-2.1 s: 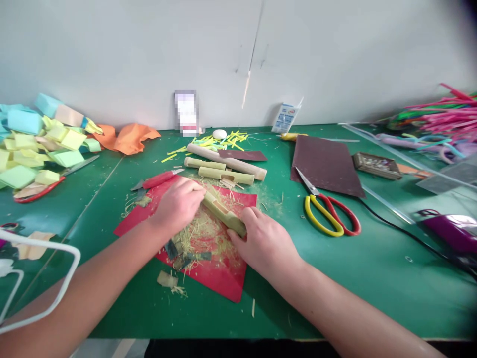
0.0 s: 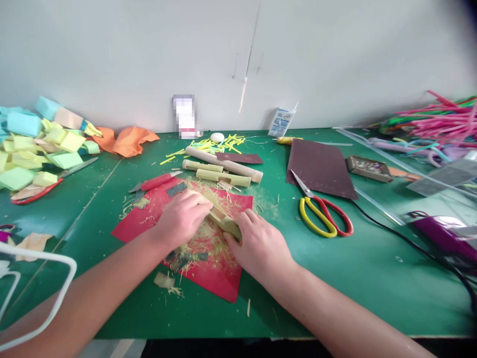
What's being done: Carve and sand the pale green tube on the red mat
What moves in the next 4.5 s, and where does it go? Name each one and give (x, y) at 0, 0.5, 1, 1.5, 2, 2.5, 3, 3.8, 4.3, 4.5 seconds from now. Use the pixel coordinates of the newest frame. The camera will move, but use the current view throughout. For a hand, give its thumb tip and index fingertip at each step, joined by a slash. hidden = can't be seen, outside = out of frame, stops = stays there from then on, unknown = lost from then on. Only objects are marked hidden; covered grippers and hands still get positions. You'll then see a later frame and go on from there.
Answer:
left hand: (204, 205)/(210, 205) (203, 203)/(208, 204) (202, 198)/(207, 198) (203, 198)/(208, 196) (204, 199)/(209, 199) (206, 200)/(210, 201) (204, 200)/(209, 201) (208, 201)/(212, 203) (197, 191)/(201, 191) (200, 192)/(205, 189)

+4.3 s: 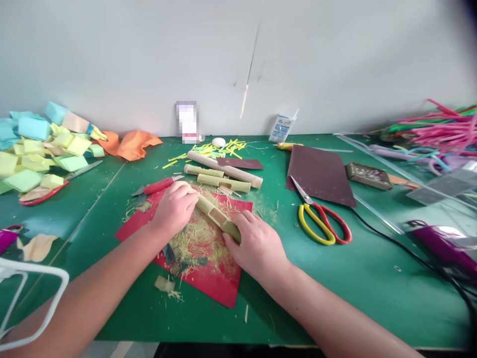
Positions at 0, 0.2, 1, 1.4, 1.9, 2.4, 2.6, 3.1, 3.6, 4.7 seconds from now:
pale green slotted bamboo tube: (215, 215) (216, 215) (218, 215) (219, 215) (224, 212) (221, 213) (221, 213) (223, 212) (221, 209) (221, 205)
small dark sandpaper piece: hidden hidden hidden hidden (205, 198) (201, 198) (203, 196) (215, 203) (206, 190) (212, 196)
left hand: (198, 196)/(202, 196) (201, 198)/(206, 194) (208, 203)/(213, 204) (204, 201)/(207, 204) (205, 197)/(210, 192) (202, 198)/(207, 193) (202, 197)/(207, 193) (210, 201)/(218, 197) (207, 196)/(214, 191) (207, 197)/(216, 191)

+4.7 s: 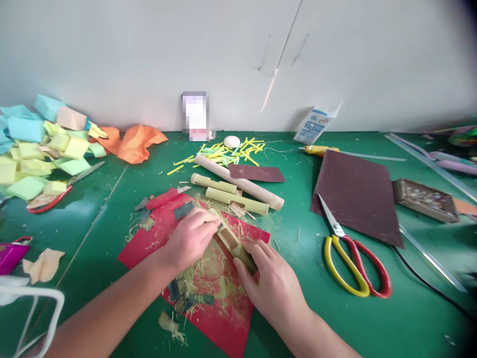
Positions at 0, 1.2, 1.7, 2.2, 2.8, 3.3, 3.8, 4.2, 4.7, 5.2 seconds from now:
small dark sandpaper piece: (220, 227) (215, 220) hidden hidden (214, 218) (211, 219) (213, 216) hidden hidden hidden

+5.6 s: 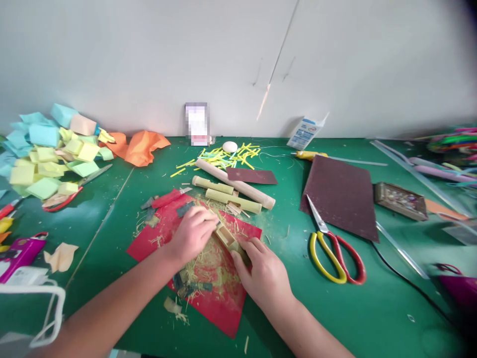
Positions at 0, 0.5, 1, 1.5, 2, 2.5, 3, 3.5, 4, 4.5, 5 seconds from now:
small dark sandpaper piece: (217, 225) (215, 222) (212, 219) (210, 217) (212, 213) (229, 242) (223, 233) (191, 210) (186, 203) (193, 216) (188, 217)
left hand: (215, 226)/(223, 222) (213, 226)/(221, 221) (211, 223)/(217, 219) (208, 218)/(214, 212) (214, 224)/(221, 220) (219, 232)/(226, 228) (220, 233)/(227, 230) (204, 208)/(206, 213) (198, 198)/(201, 197) (204, 211)/(209, 208) (201, 211)/(206, 208)
right hand: (236, 251)/(239, 252) (235, 252)/(239, 252) (237, 253)/(243, 252) (240, 249)/(242, 241) (238, 250)/(239, 242) (237, 252)/(238, 247) (234, 250)/(235, 243) (233, 246)/(242, 242) (235, 237)/(238, 233) (231, 243)/(232, 230) (229, 249)/(227, 239)

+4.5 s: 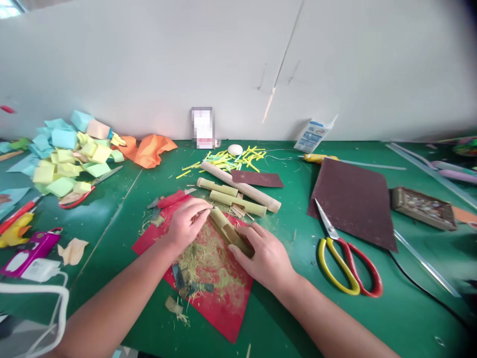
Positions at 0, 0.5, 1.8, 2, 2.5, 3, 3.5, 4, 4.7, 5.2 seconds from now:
small dark sandpaper piece: (196, 216) (192, 216) (204, 222) (203, 222) (210, 236) (209, 232) (208, 227) (230, 245) (200, 219) (207, 225)
left hand: (207, 211)/(213, 208) (204, 211)/(209, 209) (213, 221)/(216, 217) (213, 221)/(215, 218) (218, 231)/(221, 232) (218, 232)/(220, 234) (219, 233)/(223, 232) (223, 239)/(228, 239) (208, 216)/(210, 216) (217, 223)/(218, 226)
right hand: (233, 245)/(236, 232) (231, 251)/(230, 240) (230, 250)/(234, 246) (230, 250)/(233, 245) (229, 251)/(235, 252) (229, 253)/(238, 253) (230, 250)/(239, 255) (231, 249)/(239, 254) (234, 247)/(237, 246) (234, 247)/(238, 248)

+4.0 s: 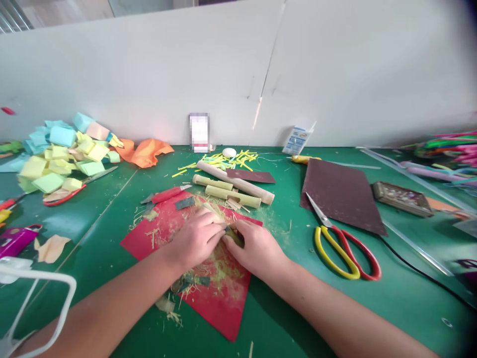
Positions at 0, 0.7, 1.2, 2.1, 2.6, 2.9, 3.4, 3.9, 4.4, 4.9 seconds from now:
small dark sandpaper piece: (227, 230) (196, 206) (203, 210) (199, 209) (206, 214) (205, 209) (196, 203) (188, 198) (179, 192) (189, 198)
left hand: (220, 223)/(224, 224) (204, 202)/(207, 203) (214, 208)/(214, 212) (209, 207)/(211, 207) (216, 210)/(218, 213) (215, 208)/(216, 211) (214, 212)/(216, 214) (213, 211)/(215, 214) (194, 190)/(192, 184) (201, 199)/(202, 197)

